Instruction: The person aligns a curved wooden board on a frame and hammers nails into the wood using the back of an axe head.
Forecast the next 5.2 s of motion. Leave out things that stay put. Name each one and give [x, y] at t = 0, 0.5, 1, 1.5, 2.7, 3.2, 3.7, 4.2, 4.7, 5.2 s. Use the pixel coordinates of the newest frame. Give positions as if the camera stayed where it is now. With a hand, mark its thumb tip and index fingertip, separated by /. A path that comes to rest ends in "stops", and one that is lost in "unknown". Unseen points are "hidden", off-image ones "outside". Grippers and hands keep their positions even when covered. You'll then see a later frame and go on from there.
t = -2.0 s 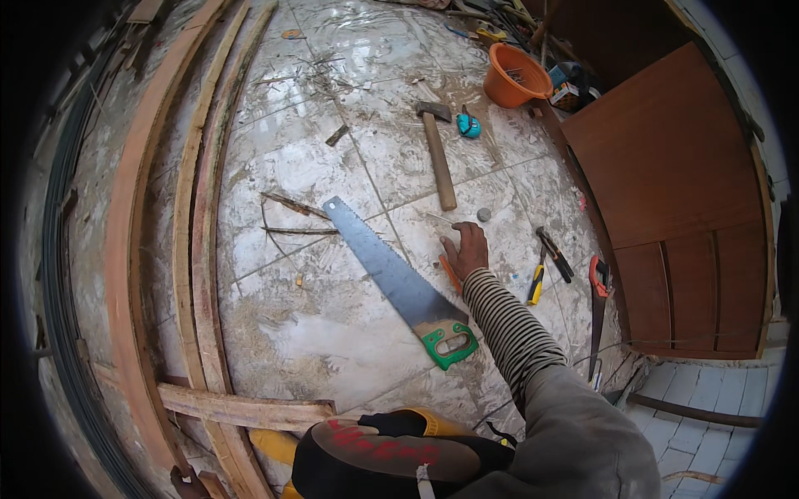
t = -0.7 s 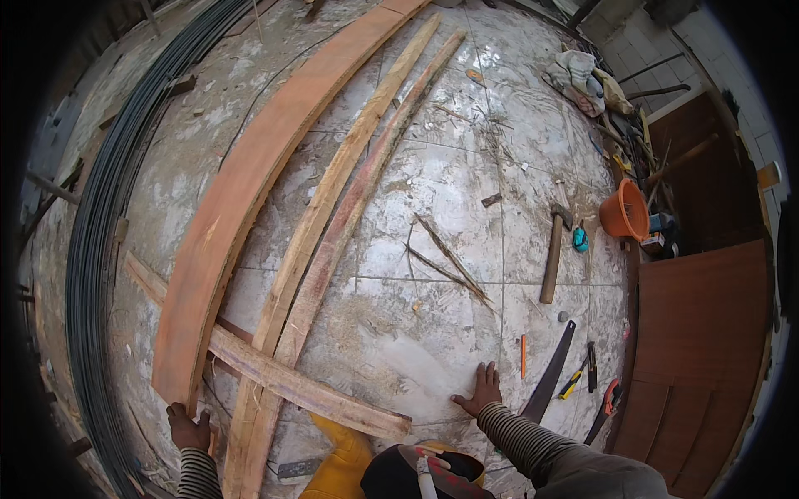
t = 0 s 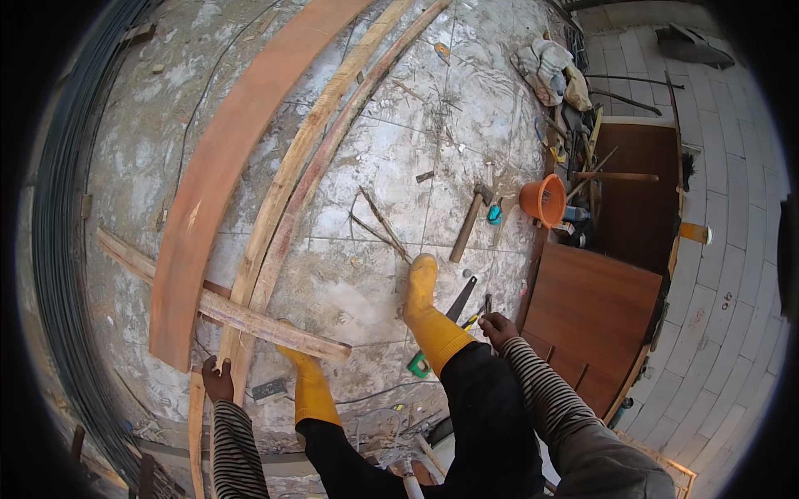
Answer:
bunch of metal nails: hidden hidden hidden hidden [433, 165] [438, 150] [434, 152] [440, 147] [435, 139] [433, 145]
left hand: [227, 360]/[215, 357] [365, 293]/[354, 298] [445, 195]/[441, 200] [449, 153]/[450, 159] [422, 154]/[434, 161] [427, 138]/[439, 142] [427, 143]/[437, 149] [431, 133]/[441, 139] [425, 128]/[437, 132] [425, 133]/[432, 137]
right hand: [478, 322]/[482, 322] [445, 191]/[447, 190] [465, 152]/[465, 147] [463, 129]/[461, 126] [449, 124]/[450, 121] [450, 138]/[448, 140] [450, 120]/[452, 121] [454, 122]/[456, 123] [446, 128]/[446, 125] [442, 107]/[440, 99]

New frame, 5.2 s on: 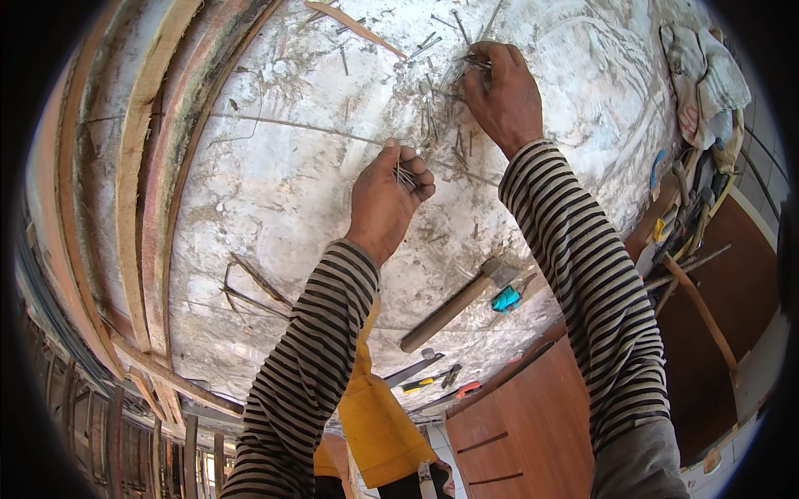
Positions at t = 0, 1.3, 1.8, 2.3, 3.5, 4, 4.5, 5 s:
bunch of metal nails: [404, 176] [419, 159] [427, 176] [405, 181] [402, 199] [367, 151] [332, 191] hidden
left hand: [392, 140]/[409, 154] [396, 127]/[433, 136] [404, 138]/[453, 140] [393, 143]/[424, 153] [400, 162]/[422, 173] [337, 108]/[373, 116] [315, 145]/[327, 180] [333, 108]/[358, 132]
right hand: [470, 72]/[473, 51] [454, 157]/[450, 174] [455, 193]/[446, 186] [462, 132]/[473, 133] [461, 31]/[464, 19] [383, 122]/[397, 116] [450, 21]/[459, 21] [364, 28]/[357, 9]

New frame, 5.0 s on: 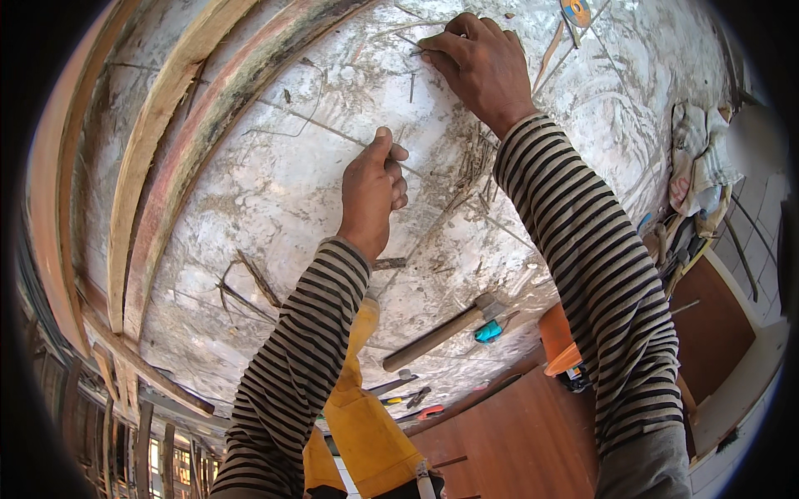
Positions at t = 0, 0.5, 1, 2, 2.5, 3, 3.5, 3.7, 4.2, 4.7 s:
axe with wooden handle: [443, 332] [443, 332] [443, 332] [443, 332] [443, 332] [444, 327] [479, 340] [477, 363] [187, 373] [113, 325]
bunch of metal nails: hidden hidden hidden hidden [368, 204] [342, 259] hidden hidden hidden hidden
left hand: [384, 130]/[401, 158] [421, 88]/[399, 79] [381, 116]/[392, 136] [363, 157]/[367, 201] [347, 158]/[383, 168] [340, 205]/[347, 244] [267, 378]/[259, 390] [277, 408]/[273, 418] [145, 381]/[155, 391] [128, 350]/[135, 348]
right hand: [430, 58]/[429, 37] [449, 80]/[454, 77] [436, 92]/[448, 85] [438, 69]/[449, 53] [400, 189]/[416, 166] [492, 292]/[497, 292] [470, 343]/[470, 345] [455, 404]/[464, 391] [191, 427]/[193, 414] [134, 364]/[124, 348]

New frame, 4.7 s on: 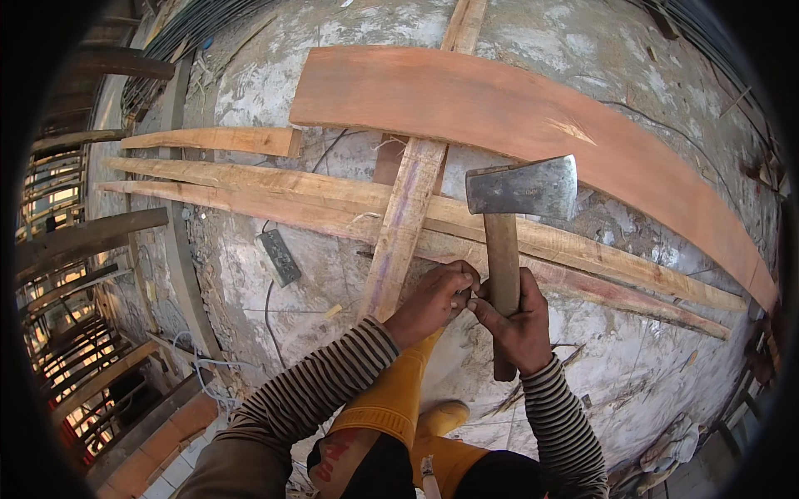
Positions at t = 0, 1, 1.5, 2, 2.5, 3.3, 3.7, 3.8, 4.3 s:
axe with wooden handle: [503, 249] [398, 199] [413, 106] [413, 108] [416, 109] [419, 111] [417, 111] [414, 112] [418, 106]
wide reddish wooden board: [562, 135] [562, 135] [548, 57] [543, 59] [536, 60] [507, 65] [500, 69] [499, 67] [482, 73]
short wooden batten: [215, 140] [215, 140] [215, 140] [215, 140] [215, 140] [215, 140] [215, 140] [215, 140] [301, 142]
single metal nail: [473, 294] [412, 239] [352, 194] [283, 144] hidden hidden hidden hidden hidden
left hand: [469, 276]/[476, 288] [410, 254]/[403, 245] [355, 202]/[353, 205] [285, 146]/[296, 143] [281, 118]/[289, 114] [295, 80]/[304, 76] [291, 82]/[295, 79] [296, 83]/[301, 82] [277, 99]/[283, 100]
right hand: [475, 302]/[493, 281] [414, 239]/[432, 217] [446, 141]/[461, 107] [453, 132]/[456, 97] [456, 132]/[458, 104] [461, 135]/[461, 105] [459, 137]/[458, 104] [458, 136]/[457, 104] [454, 132]/[457, 96]

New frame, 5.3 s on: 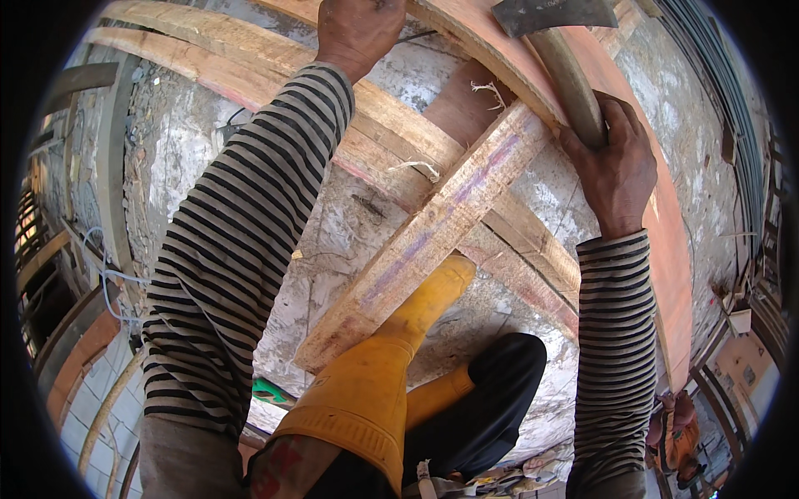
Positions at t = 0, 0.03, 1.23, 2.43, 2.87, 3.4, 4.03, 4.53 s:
axe with wooden handle: [572, 85] [572, 85] [547, 8] [569, 47] [569, 45] [554, 33] outside [508, 8]
wide reddish wooden board: [634, 110] [635, 110] [655, 154] [649, 144] [652, 145] [650, 150] [666, 174] [637, 131]
short wooden batten: [290, 7] [290, 7] outside stops
single metal nail: hidden hidden outside hidden hidden hidden [415, 3] [415, 3]
right hand: [569, 132]/[594, 99] [569, 132]/[594, 99] [541, 38]/outside [560, 55]/[572, 31] [559, 59]/[574, 32] [547, 67]/[570, 22] [534, 35]/outside [508, 61]/outside

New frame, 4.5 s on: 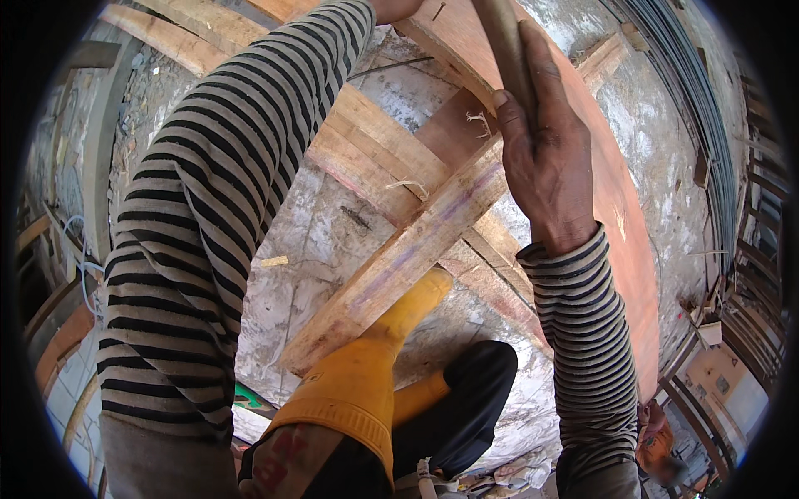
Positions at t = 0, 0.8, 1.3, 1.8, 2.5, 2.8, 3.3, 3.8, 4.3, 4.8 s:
axe with wooden handle: [507, 52] [507, 76] [516, 52] [468, 64] [464, 71] [522, 69] [466, 76] [501, 66] [508, 69] [463, 70]
wide reddish wooden board: [605, 162] [592, 161] [606, 183] [582, 159] [578, 161] [597, 179] [591, 163] [597, 179] [587, 175] [589, 159]
left hand: outside outside/[398, 13] outside/[381, 22] [426, 4]/[386, 17] outside/[381, 16] outside/[375, 16] outside/[394, 15] outside/[384, 21] outside/[387, 14] outside/[385, 22]
right hand: [499, 99]/[522, 36] [500, 126]/[534, 63] [492, 90]/[537, 17] [471, 115]/[501, 52] [457, 123]/[483, 63] [491, 102]/[546, 34] [469, 129]/[487, 70] [485, 104]/[516, 37] [478, 114]/[543, 51] [469, 120]/[485, 54]

